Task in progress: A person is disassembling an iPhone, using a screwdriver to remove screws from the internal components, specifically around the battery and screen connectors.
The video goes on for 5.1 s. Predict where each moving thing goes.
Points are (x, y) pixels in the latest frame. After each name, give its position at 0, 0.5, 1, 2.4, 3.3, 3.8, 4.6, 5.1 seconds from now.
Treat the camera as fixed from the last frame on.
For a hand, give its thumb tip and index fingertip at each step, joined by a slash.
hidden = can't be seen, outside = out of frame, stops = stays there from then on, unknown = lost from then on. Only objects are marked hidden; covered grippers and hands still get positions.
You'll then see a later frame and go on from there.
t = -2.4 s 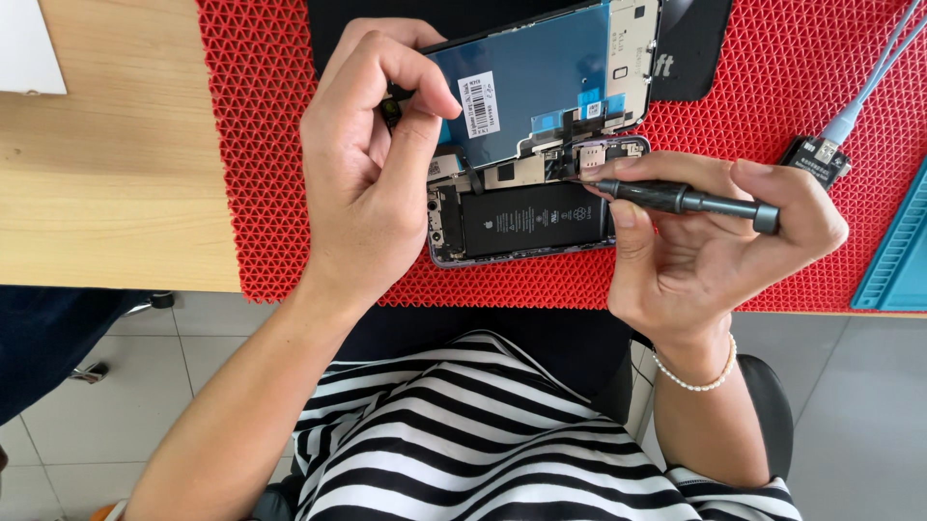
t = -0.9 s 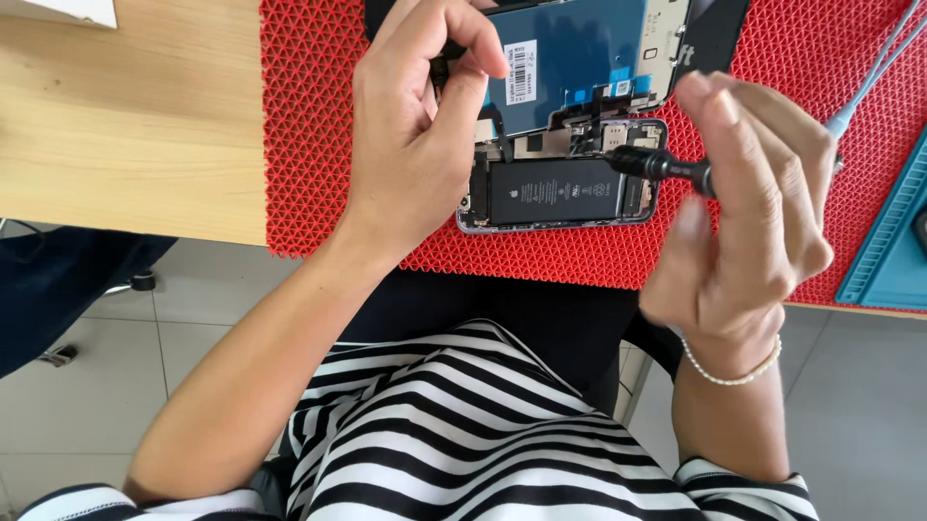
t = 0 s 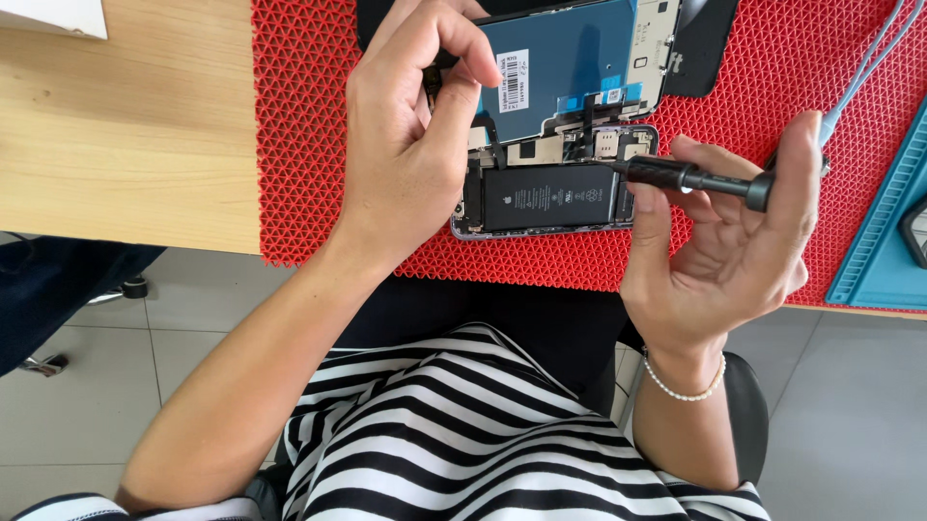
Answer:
dark precision screwdriver: (684, 177) (734, 237) (651, 243) (656, 152) (630, 136) (640, 127) (642, 134) (646, 141)
opened iPhone with attached screen: (550, 133) (563, 129) (566, 130) (554, 133) (543, 125) (552, 134) (570, 132) (577, 137)
left hand: (468, 76)/(491, 98) (471, 78)/(490, 101) (474, 76)/(486, 98) (493, 78)/(509, 36) (479, 61)/(525, 69) (483, 66)/(534, 97) (489, 76)/(530, 100) (492, 77)/(534, 99)
right hand: (652, 188)/(800, 154) (712, 217)/(748, 228) (629, 230)/(656, 234) (627, 163)/(762, 114) (585, 162)/(700, 79) (645, 145)/(719, 54) (602, 164)/(730, 68) (622, 156)/(738, 90)

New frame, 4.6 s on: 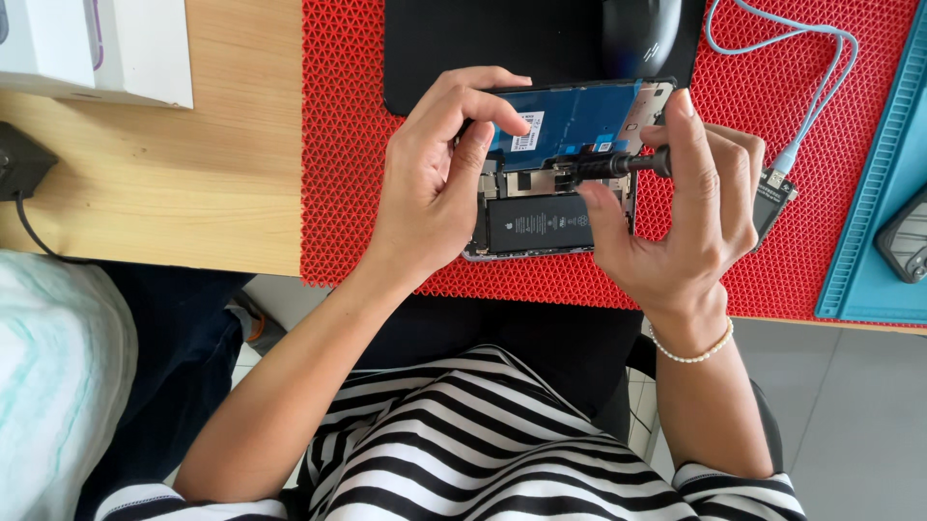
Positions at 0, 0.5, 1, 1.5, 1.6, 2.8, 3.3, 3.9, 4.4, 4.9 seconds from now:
dark precision screwdriver: (616, 168) (621, 173) (621, 165) (619, 171) (620, 172) (625, 171) (676, 174) (675, 166) (631, 208) (621, 208)
opened iPhone with attached screen: (556, 168) (562, 171) (565, 166) (571, 172) stops
left hand: (490, 127)/(522, 144) (492, 128)/(526, 143) (488, 116)/(524, 137) (499, 132)/(531, 142) (499, 129)/(535, 146) (503, 133)/(533, 141) (520, 145)/(547, 150) (560, 180)/(555, 170) (547, 150)/(552, 150) (542, 149)/(545, 152)
right hand: (586, 192)/(679, 115) (604, 186)/(688, 131) (597, 185)/(687, 125) (620, 190)/(684, 134) (617, 190)/(684, 135) (605, 189)/(671, 127) (650, 196)/(789, 123) (655, 191)/(779, 120) (610, 216)/(683, 176) (603, 217)/(670, 175)

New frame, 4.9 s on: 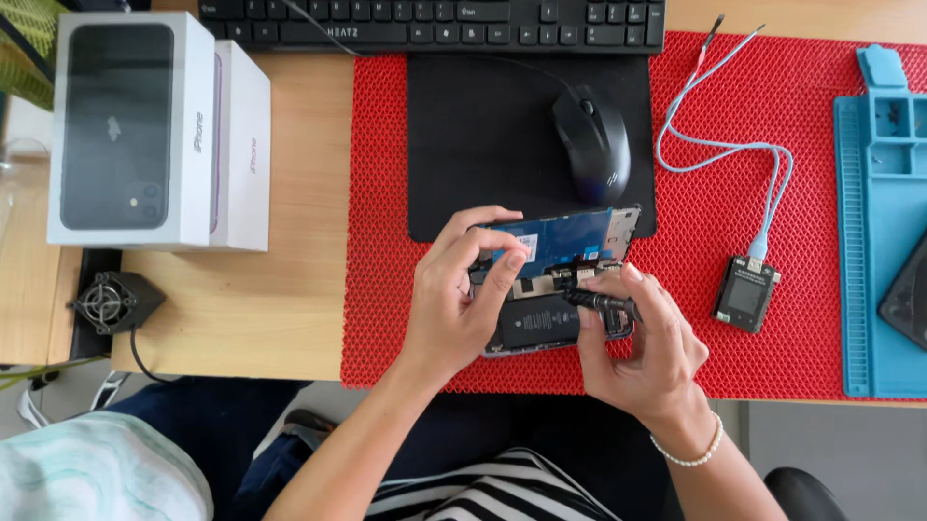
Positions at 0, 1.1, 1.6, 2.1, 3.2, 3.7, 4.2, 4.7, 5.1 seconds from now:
dark precision screwdriver: (597, 301) (577, 286) (579, 288) (630, 279) (596, 303) (585, 307) (572, 292) (568, 292) (585, 288)
left hand: (520, 261)/(525, 262) (527, 267)/(526, 267) (530, 270)/(534, 267) (533, 280)/(541, 273) (518, 268)/(523, 266) (523, 265)/(525, 264) (520, 266)/(524, 264) (523, 268)/(527, 266) (529, 273)/(534, 268)
right hand: (586, 310)/(629, 272) (585, 311)/(604, 253) (565, 307)/(607, 256) (611, 300)/(702, 241) (585, 312)/(631, 277) (562, 311)/(604, 275) (548, 306)/(584, 248) (575, 305)/(590, 246) (564, 301)/(620, 247)

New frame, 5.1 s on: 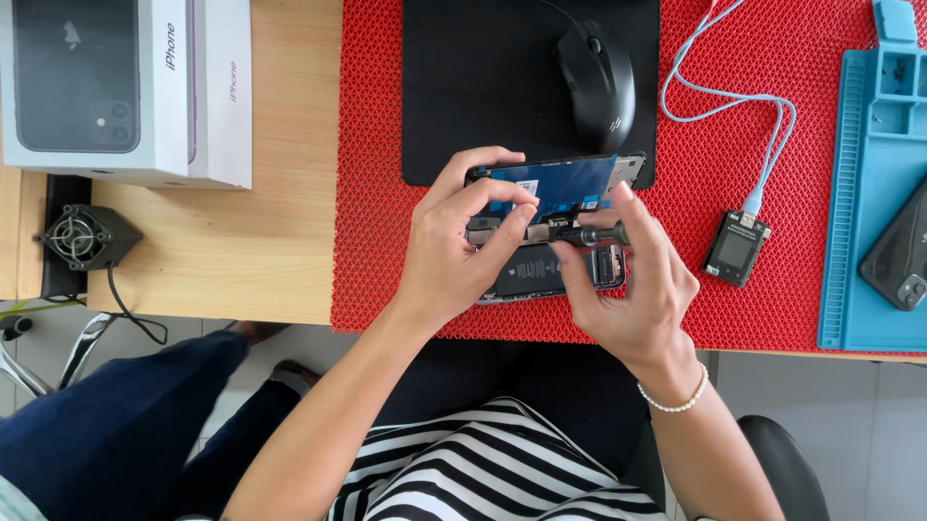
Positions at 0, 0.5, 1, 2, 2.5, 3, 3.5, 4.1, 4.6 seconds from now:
dark precision screwdriver: (585, 234) (639, 224) (635, 222) (552, 249) (554, 248) (555, 250) (527, 254) (537, 245) (542, 245)
opened iPhone with attached screen: (546, 224) (550, 225) (550, 227) (539, 228) (538, 228) (537, 226) (531, 229) (531, 235) (526, 238)
left hand: (530, 217)/(535, 212) (537, 227)/(543, 218) (538, 227)/(542, 223) (514, 208)/(520, 212) (508, 205)/(514, 209) (503, 204)/(511, 209) (504, 206)/(510, 209) (485, 204)/(502, 216) (496, 209)/(510, 214)
right hand: (562, 249)/(625, 191) (619, 241)/(723, 188) (611, 239)/(713, 187) (542, 257)/(585, 211) (547, 259)/(590, 213) (546, 260)/(592, 216) (513, 259)/(536, 212) (558, 266)/(558, 201) (529, 261)/(581, 198)

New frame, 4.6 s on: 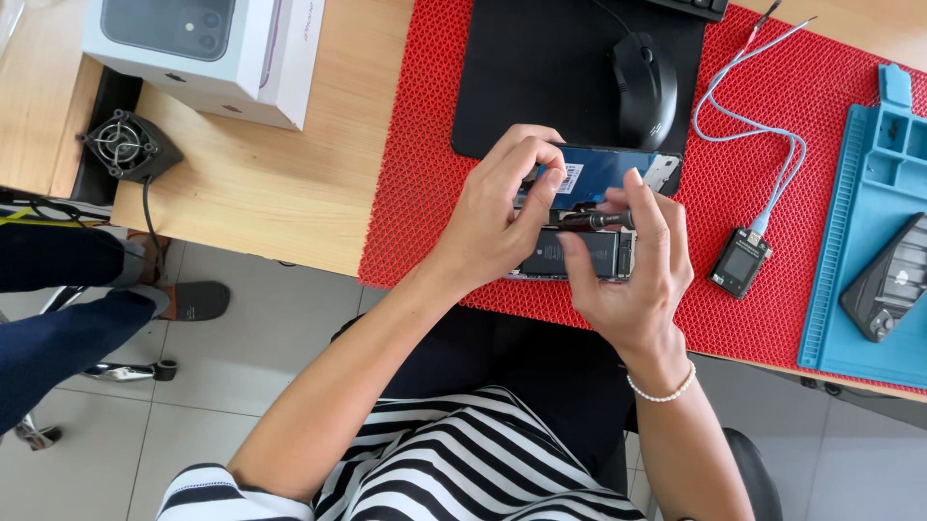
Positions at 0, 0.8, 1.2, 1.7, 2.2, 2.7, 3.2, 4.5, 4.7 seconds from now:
dark precision screwdriver: (588, 220) (710, 220) (722, 217) (717, 215) (609, 212) (609, 211) (605, 199) (673, 196) (667, 197)
opened iPhone with attached screen: (577, 210) (612, 218) (586, 211) (588, 209) (586, 206) (586, 205) (575, 206) (590, 205) (588, 206)
left hand: (555, 178)/(564, 186) (598, 206)/(597, 207) (572, 199)/(572, 200) (556, 181)/(541, 191) (558, 176)/(564, 187) (559, 175)/(565, 187) (560, 178)/(561, 187) (571, 184)/(571, 195) (572, 185)/(571, 197)
right hand: (571, 236)/(637, 178) (667, 236)/(778, 203) (649, 233)/(730, 196) (652, 231)/(668, 202) (587, 220)/(639, 182) (589, 218)/(639, 178) (574, 213)/(592, 152) (637, 210)/(731, 161) (631, 213)/(723, 166)

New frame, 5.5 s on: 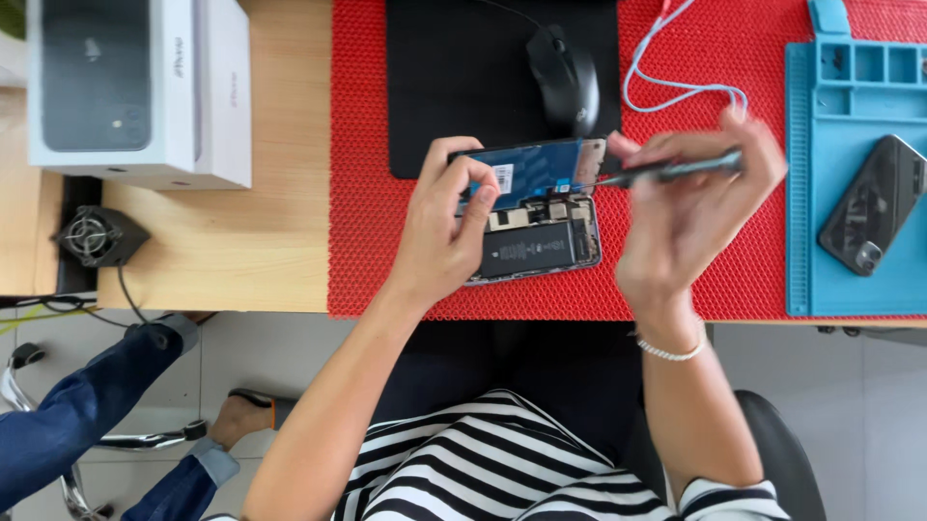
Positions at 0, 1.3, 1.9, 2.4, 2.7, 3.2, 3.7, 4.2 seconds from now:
dark precision screwdriver: (666, 171) (635, 145) (630, 144) (682, 144) (653, 191) stops
opened iPhone with attached screen: (527, 207) (537, 203) (571, 195) (533, 211) (522, 213) (513, 212) stops
left hand: (491, 191)/(494, 204) (582, 214)/(578, 226) (599, 240)/(562, 222) (487, 183)/(484, 174) (478, 183)/(477, 176) (470, 187)/(480, 171) stops
right hand: (644, 161)/(726, 132) (586, 168)/(601, 147) (585, 169)/(593, 146) (680, 155)/(687, 96) (601, 224)/(619, 205) (551, 239)/(564, 241) (551, 243)/(562, 253) (553, 241)/(568, 260)

